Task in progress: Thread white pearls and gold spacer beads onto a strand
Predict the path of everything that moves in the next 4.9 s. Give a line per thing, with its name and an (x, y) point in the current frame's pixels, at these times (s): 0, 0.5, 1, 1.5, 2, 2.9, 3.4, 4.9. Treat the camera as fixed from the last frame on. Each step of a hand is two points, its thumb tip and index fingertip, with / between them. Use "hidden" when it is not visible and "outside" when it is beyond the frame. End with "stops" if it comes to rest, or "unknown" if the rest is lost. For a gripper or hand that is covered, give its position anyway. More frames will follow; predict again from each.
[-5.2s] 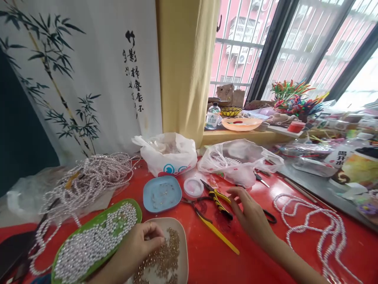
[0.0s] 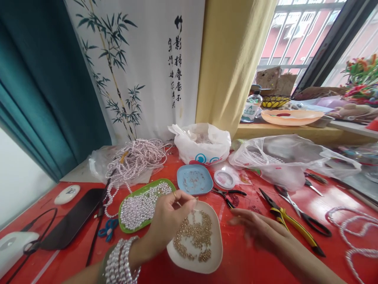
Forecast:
yellow and black pliers: (282, 215) (282, 215) (279, 215) (292, 218) (259, 219) (252, 204) (254, 201) (255, 201)
thin clear beading strand: (196, 200) (211, 186) (214, 184) (212, 176) (212, 185) (212, 198) (207, 196) (221, 176)
left hand: (194, 200)/(194, 207) (209, 187)/(209, 186) (213, 185)/(216, 182) (213, 175)/(210, 176) (213, 185)/(210, 186) (214, 198)/(209, 198) (210, 196)/(205, 197) (225, 175)/(224, 184)
right hand: (250, 212)/(237, 214) (233, 175)/(224, 181) (278, 223)/(289, 224) (291, 222)/(294, 242) (267, 228)/(247, 224) (256, 209)/(240, 210) (261, 206)/(245, 209) (251, 204)/(255, 221)

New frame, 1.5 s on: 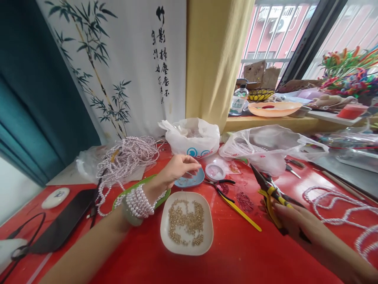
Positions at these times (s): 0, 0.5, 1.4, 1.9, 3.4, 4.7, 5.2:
yellow and black pliers: (272, 197) (243, 200) (236, 188) (238, 186) (239, 185) (238, 193) (251, 196)
thin clear beading strand: (201, 166) (201, 175) (202, 187) (198, 186) (209, 166) (222, 185) (213, 178)
left hand: (201, 166)/(199, 167) (202, 175)/(199, 176) (203, 187)/(199, 187) (200, 186)/(196, 187) (213, 164)/(212, 173) (225, 188)/(224, 188) (215, 178)/(211, 178)
right hand: (270, 201)/(273, 218) (249, 207)/(233, 206) (240, 192)/(227, 195) (243, 189)/(231, 193) (235, 188)/(240, 203) (240, 197)/(245, 211) (253, 203)/(248, 203)

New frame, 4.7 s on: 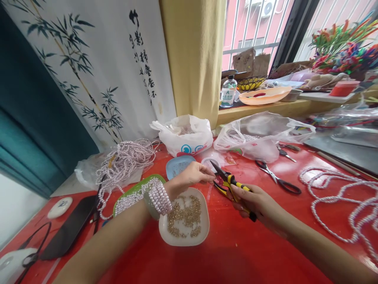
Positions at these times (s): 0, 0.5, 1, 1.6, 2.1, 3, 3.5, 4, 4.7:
yellow and black pliers: (230, 182) (245, 184) (246, 186) stops
thin clear beading strand: (214, 177) (204, 171) (186, 165) (175, 192) (181, 198) (183, 194) (184, 193) (173, 185) (176, 183)
left hand: (217, 179)/(216, 179) (205, 171)/(203, 171) (188, 165)/(184, 164) (165, 176)/(164, 176) (108, 193)/(116, 188) (94, 201)/(85, 188) (173, 202)/(176, 199) (168, 196)/(174, 195) (177, 203)/(180, 205)
right hand: (228, 185)/(236, 198) (244, 190)/(241, 191) unknown

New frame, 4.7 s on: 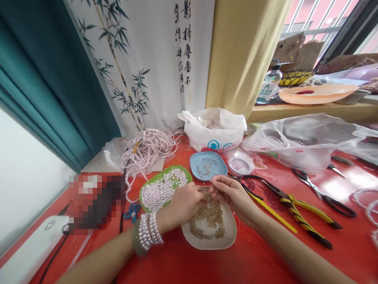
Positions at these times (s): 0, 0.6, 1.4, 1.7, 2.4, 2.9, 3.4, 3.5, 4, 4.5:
thin clear beading strand: (210, 183) (211, 181) (207, 183) (205, 188) (208, 187) (212, 186) (209, 193) stops
left hand: (205, 202)/(207, 204) (203, 201)/(206, 204) (176, 184)/(177, 183) (188, 180)/(189, 180) (203, 229)/(210, 229) (209, 220)/(212, 222) (208, 192)/(204, 190) (207, 190)/(203, 189) (204, 189)/(199, 187) (206, 189)/(200, 187)
right hand: (211, 180)/(212, 185) (212, 180)/(211, 182) (207, 184)/(210, 188) (204, 189)/(207, 195) (209, 188)/(210, 192) (213, 186)/(214, 192) (214, 195)/(217, 203) (214, 197)/(217, 204) (215, 201)/(218, 206) (215, 200)/(218, 207)

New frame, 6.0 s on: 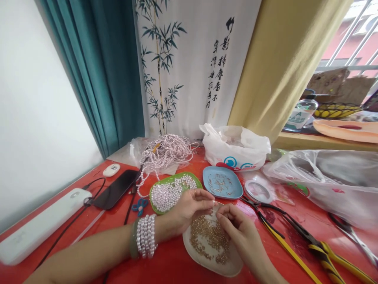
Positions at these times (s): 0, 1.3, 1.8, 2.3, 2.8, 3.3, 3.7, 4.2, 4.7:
thin clear beading strand: (216, 206) (217, 205) (220, 206) (219, 209) (219, 210) (218, 208) (222, 202) (225, 204) (239, 192)
left hand: (219, 205)/(213, 200) (217, 205)/(213, 201) (217, 205)/(215, 201) (218, 207)/(216, 203) (219, 210)/(218, 208) (217, 208)/(217, 208) (217, 185)/(218, 187) (180, 142)/(180, 143) (204, 171)/(201, 167)
right hand: (216, 212)/(219, 221) (219, 210)/(219, 219) (222, 211)/(224, 221) (222, 216)/(224, 223) (220, 215)/(223, 224) (218, 210)/(215, 211) (222, 206)/(222, 210) (226, 205)/(225, 210) (242, 196)/(239, 194)

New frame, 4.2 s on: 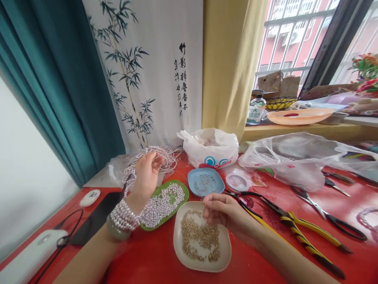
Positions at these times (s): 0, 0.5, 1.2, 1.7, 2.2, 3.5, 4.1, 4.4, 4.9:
thin clear beading strand: (204, 200) (213, 186) (209, 191) (203, 188) (205, 192) (211, 195) (211, 197) (210, 193) (210, 193)
left hand: (157, 152)/(156, 153) (184, 175)/(180, 171) (210, 192)/(211, 190) (202, 182)/(199, 183) (199, 182)/(196, 178) (211, 196)/(210, 196) (211, 198)/(211, 199) (209, 193)/(208, 195) (209, 196)/(208, 194)
right hand: (204, 201)/(205, 206) (216, 190)/(214, 188) (210, 193)/(211, 191) (210, 191)/(206, 196) (207, 201)/(210, 209) (213, 199)/(217, 209) (212, 198)/(215, 207) (211, 194)/(213, 199) (209, 194)/(213, 200)

